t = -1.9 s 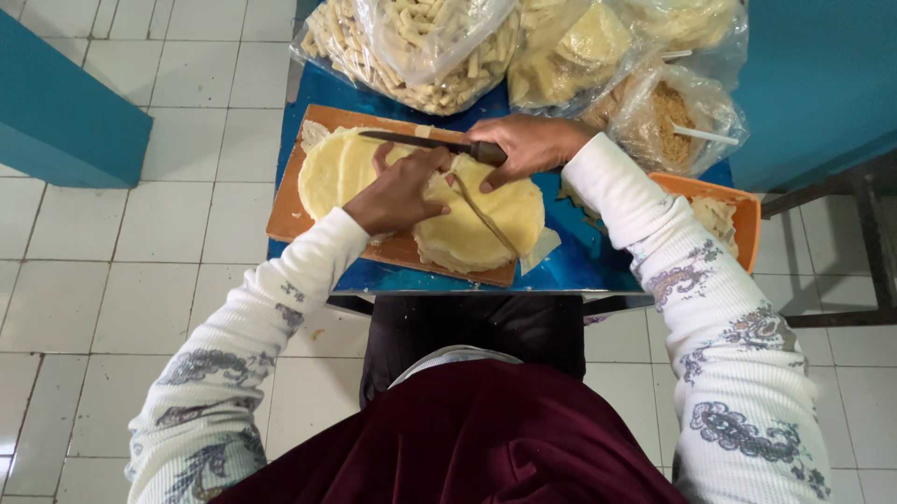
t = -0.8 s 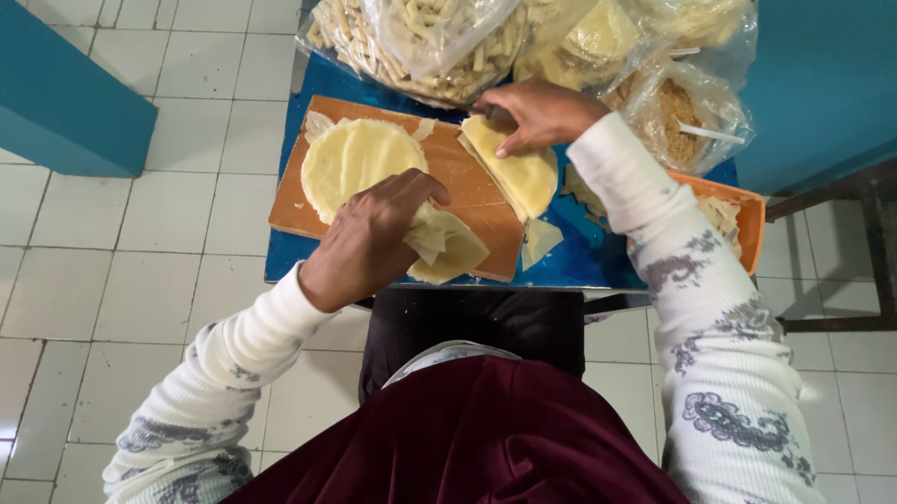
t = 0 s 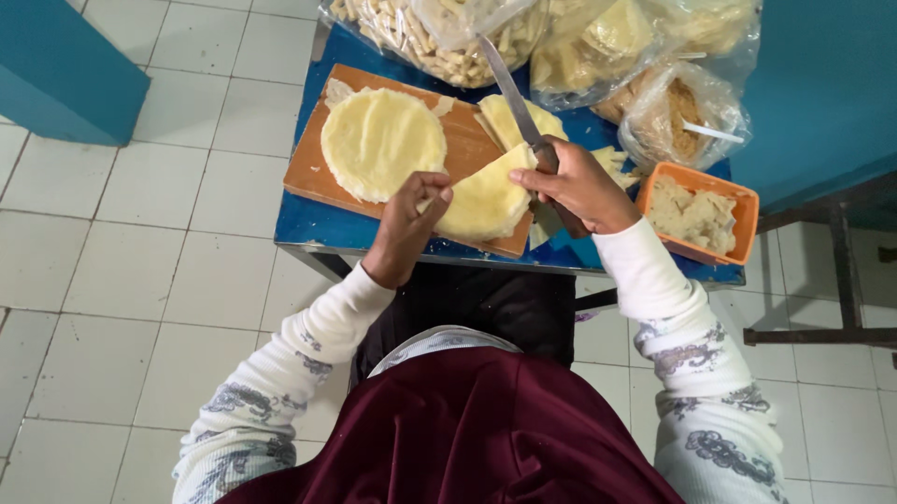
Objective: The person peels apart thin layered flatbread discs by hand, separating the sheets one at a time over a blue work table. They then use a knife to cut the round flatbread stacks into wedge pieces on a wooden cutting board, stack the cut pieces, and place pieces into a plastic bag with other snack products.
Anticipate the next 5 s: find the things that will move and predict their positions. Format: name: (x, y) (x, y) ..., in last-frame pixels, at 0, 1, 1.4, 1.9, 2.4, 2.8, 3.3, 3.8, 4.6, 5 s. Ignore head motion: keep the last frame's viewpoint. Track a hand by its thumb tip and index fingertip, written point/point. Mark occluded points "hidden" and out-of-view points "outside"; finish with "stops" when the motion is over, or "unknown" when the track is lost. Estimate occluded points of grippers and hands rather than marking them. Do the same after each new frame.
dark-handled kitchen knife: (527, 129) (522, 237) (519, 242) (503, 225) (504, 227) (518, 240) (607, 223) (465, 145) (530, 164) (619, 87)
cut half stack of yellow flatbread: (485, 199) (482, 200) (482, 200) (482, 200) (482, 200) (482, 200) (482, 200) (482, 198) (515, 226) (617, 154)
left hand: (449, 195)/(447, 181) (476, 232)/(503, 184) (470, 238)/(503, 190) (475, 232)/(505, 183) (470, 228)/(501, 180) (474, 226)/(502, 176) (473, 219)/(463, 177) (472, 223)/(457, 184) (505, 208)/(496, 167) (504, 152)/(480, 139)
right hand: (512, 172)/(524, 164) (537, 274)/(559, 262) (535, 282)/(562, 274) (505, 247)/(530, 243) (505, 245)/(525, 239) (530, 271)/(555, 270) (607, 271)/(622, 260) (496, 175)/(472, 147) (529, 226)/(521, 193) (620, 149)/(619, 117)

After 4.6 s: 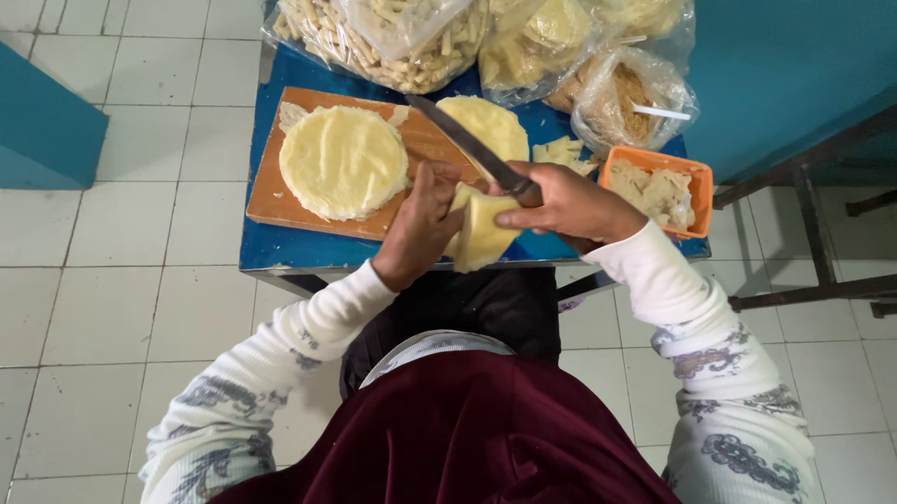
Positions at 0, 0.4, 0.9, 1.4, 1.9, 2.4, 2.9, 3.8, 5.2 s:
dark-handled kitchen knife: (491, 162) (571, 77) (540, 55) (532, 82) (520, 134) (527, 209) (503, 231) (487, 224) (511, 245)
cut half stack of yellow flatbread: (481, 225) (577, 143) (549, 119) stops
cut half stack of yellow flatbread: (491, 129) (491, 129) (497, 133) (524, 129) (472, 200) (464, 200) stops
left hand: (473, 208)/(459, 169) (469, 153)/(444, 142) (488, 142)/(451, 128) (498, 162)/(488, 128) (461, 227)/(419, 172) (416, 209)/(410, 178) (455, 232)/(479, 182) (450, 241)/(483, 187) (457, 233)/(485, 176)
right hand: (497, 224)/(486, 192) (579, 138)/(575, 107) (544, 101)/(545, 71) (533, 160)/(513, 100) (496, 180)/(499, 165) (522, 244)/(517, 216) (521, 271)/(532, 252) (495, 252)/(511, 241) (531, 286)/(550, 281)

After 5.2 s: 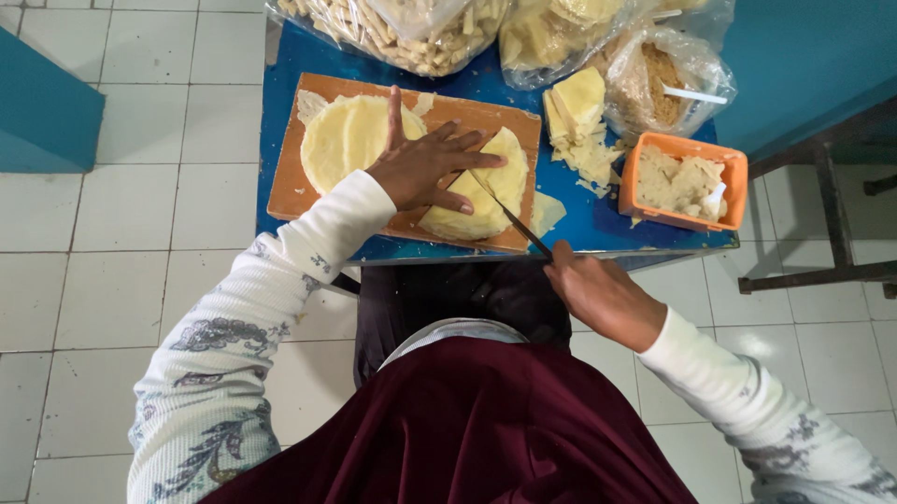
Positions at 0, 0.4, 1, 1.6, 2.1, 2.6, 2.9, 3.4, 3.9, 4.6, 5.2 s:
dark-handled kitchen knife: (527, 232) (593, 216) (513, 127) (555, 107) (518, 220) (530, 236) (584, 163) (493, 133) (504, 115) (402, 85) (395, 79)
cut half stack of yellow flatbread: (485, 190) (485, 190) (487, 189) (501, 184) (495, 187) (495, 187) (495, 187) (494, 200) (488, 207) (251, 172) (257, 153)
round stack of yellow flatbread: (359, 146) (359, 146) (359, 146) (359, 146) (359, 146) (359, 146) (359, 146) (359, 146) (359, 146) (371, 151) (376, 151)
left hand: (470, 219)/(500, 160) (463, 201)/(477, 137) (473, 219)/(454, 175) (478, 204)/(475, 177) (461, 209)/(460, 166) (462, 211)/(475, 175) (468, 212)/(457, 155) (461, 220)/(452, 167) (459, 199)/(446, 165) (230, 170)/(177, 135) (235, 145)/(201, 125)
right hand: (547, 274)/(567, 268) (599, 268)/(603, 238) (498, 172)/(505, 150) (530, 161)/(537, 136) (525, 250)/(547, 247) (548, 282)/(564, 276) (584, 215)/(590, 191) (519, 184)/(505, 152) (514, 191)/(509, 168) (402, 128)/(420, 106) (397, 138)/(410, 100)

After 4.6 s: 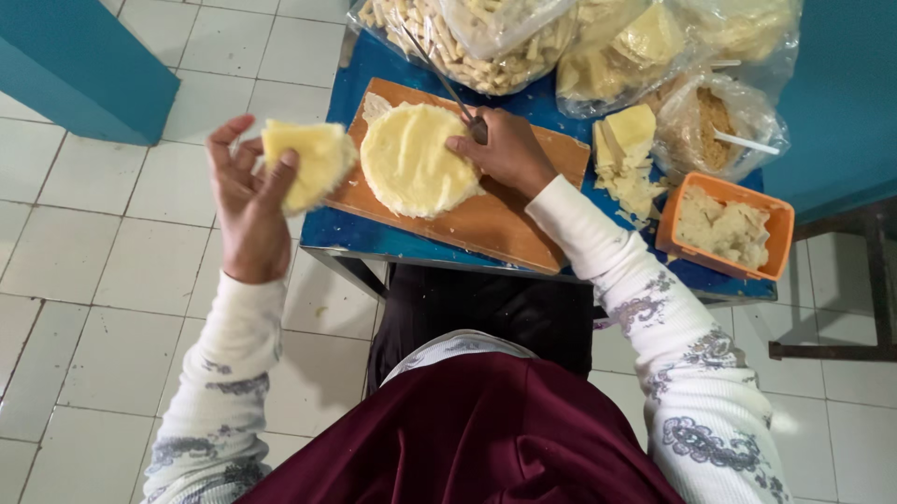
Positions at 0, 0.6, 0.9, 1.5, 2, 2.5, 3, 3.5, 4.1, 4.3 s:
dark-handled kitchen knife: (457, 101) (451, 94) (449, 100) (479, 101) (585, 159) (573, 196) (529, 217) (533, 225) (520, 208) (532, 220)
cut half stack of yellow flatbread: (308, 161) (313, 145) (321, 148) (324, 137) (413, 140) (396, 133) stops
round stack of yellow flatbread: (419, 158) (423, 159) (421, 158) (435, 161) (519, 197) stops
left hand: (291, 156)/(250, 118) (297, 136)/(269, 114) (303, 138)/(280, 118) (306, 125)/(283, 104) (404, 118)/(389, 98) (440, 134)/(441, 89) (511, 258)/(515, 216) (502, 237)/(535, 181) (508, 244)/(536, 182) (503, 238)/(530, 175)
right hand: (450, 141)/(470, 123) (445, 149)/(462, 116) (440, 147)/(449, 140) (463, 142)/(487, 139) (563, 205)/(582, 186) (588, 246)/(586, 204) (544, 260)/(568, 247) (541, 263)/(569, 260) (526, 238)/(551, 233) (542, 253)/(568, 246)

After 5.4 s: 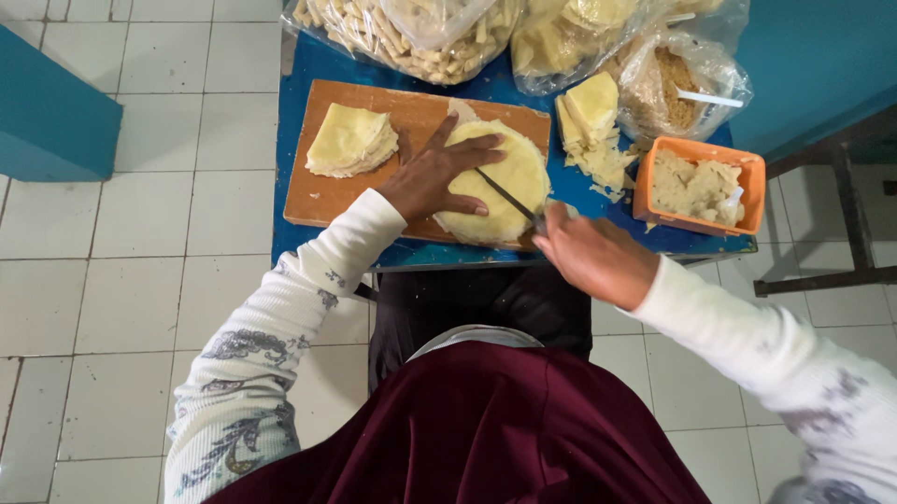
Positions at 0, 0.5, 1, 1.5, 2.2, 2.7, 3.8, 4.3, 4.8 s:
dark-handled kitchen knife: (519, 206) (522, 217) (519, 216) (516, 218) (573, 154) (450, 112) (494, 134) (491, 184) (531, 218)
left hand: (482, 219)/(501, 155) (479, 219)/(497, 156) (474, 212)/(495, 148) (478, 215)/(497, 151) (464, 161)/(440, 123) (461, 177)/(439, 150) (448, 167)/(434, 149) (448, 166)/(430, 149) (445, 160)/(424, 149)
right hand: (541, 245)/(566, 230) (541, 256)/(565, 241) (535, 257)/(560, 243) (529, 254)/(554, 243) (588, 186)/(613, 176) (485, 163)/(477, 121) (517, 170)/(526, 158) (508, 214)/(521, 204) (565, 268)/(586, 253)

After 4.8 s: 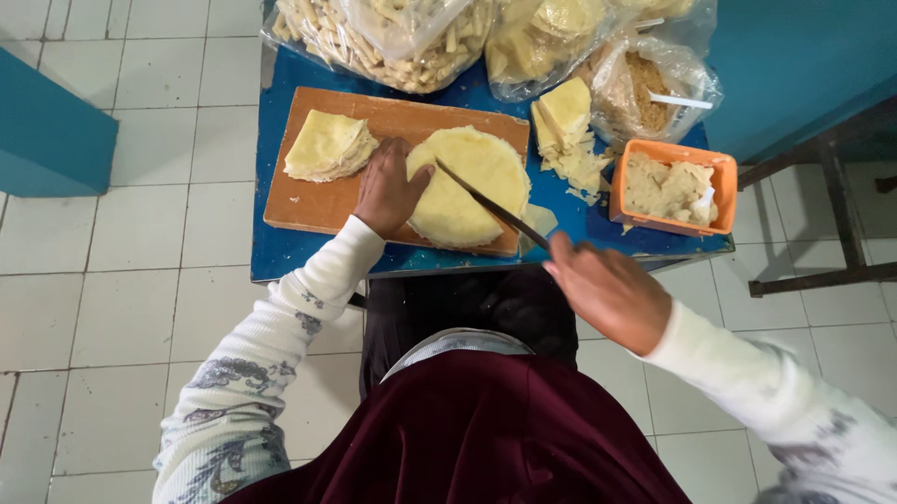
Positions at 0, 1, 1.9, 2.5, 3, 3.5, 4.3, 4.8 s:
dark-handled kitchen knife: (514, 223) (522, 67) (579, 107) (488, 248) (492, 247) (487, 226) (486, 231) (504, 254)
round stack of yellow flatbread: (467, 186) (431, 218) (460, 203) (454, 210) stops
cut half stack of yellow flatbread: hidden (526, 153) (483, 142) stops
left hand: (430, 168)/(410, 156) (412, 184)/(398, 166) (426, 187)/(398, 162) (418, 200)/(409, 154) (461, 238)/(497, 192) (461, 223)/(497, 179) (457, 230)/(494, 182) (454, 220)/(489, 175)
right hand: (549, 271)/(569, 257) (530, 133)/(541, 104) (550, 146)/(558, 126) (498, 298)/(509, 259) (500, 296)/(518, 278) (488, 256)/(508, 250) (487, 258)/(503, 246) (521, 302)/(541, 292)

